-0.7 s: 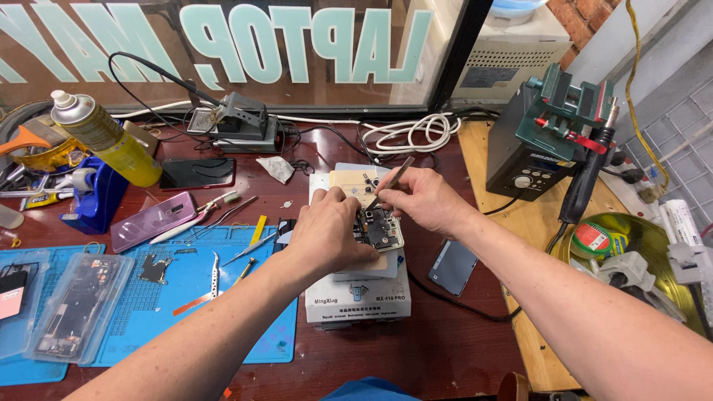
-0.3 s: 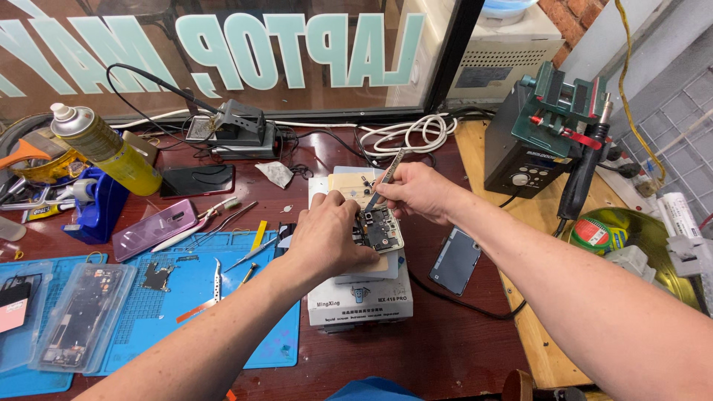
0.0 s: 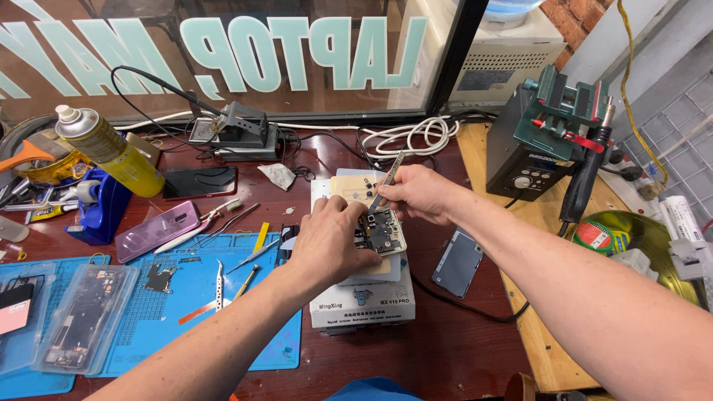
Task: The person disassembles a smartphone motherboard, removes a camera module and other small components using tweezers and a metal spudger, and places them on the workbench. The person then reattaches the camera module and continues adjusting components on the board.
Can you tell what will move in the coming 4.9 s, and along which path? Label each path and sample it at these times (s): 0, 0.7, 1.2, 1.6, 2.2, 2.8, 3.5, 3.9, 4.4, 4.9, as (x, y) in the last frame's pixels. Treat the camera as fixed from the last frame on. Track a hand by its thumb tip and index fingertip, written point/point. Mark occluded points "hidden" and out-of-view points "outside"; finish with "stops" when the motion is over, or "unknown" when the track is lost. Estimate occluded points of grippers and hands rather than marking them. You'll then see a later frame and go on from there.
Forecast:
metal tweezers: (387, 182) (389, 182) (408, 197) (407, 194) (409, 198) (406, 196) (390, 206) (381, 213) (383, 204) hidden
opened smartphone with exposed motherboard: (372, 234) (371, 232) (373, 236) (373, 235) (375, 234) (373, 233) (368, 233) (357, 237) (359, 237) (352, 240)
left hand: (376, 264)/(363, 214) (375, 262)/(364, 217) (376, 263)/(363, 218) (376, 265)/(364, 222) (375, 261)/(370, 215) (374, 263)/(369, 217) (373, 259)/(357, 196) (356, 253)/(337, 202) (360, 252)/(340, 201) (348, 197)/(346, 187)
right hand: (377, 189)/(376, 196) (381, 186)/(380, 192) (394, 204)/(396, 201) (392, 203)/(394, 199) (397, 205)/(397, 200) (396, 200)/(395, 197) (393, 207)/(380, 196) (378, 222)/(372, 212) (375, 221)/(375, 214) (365, 192)/(361, 183)

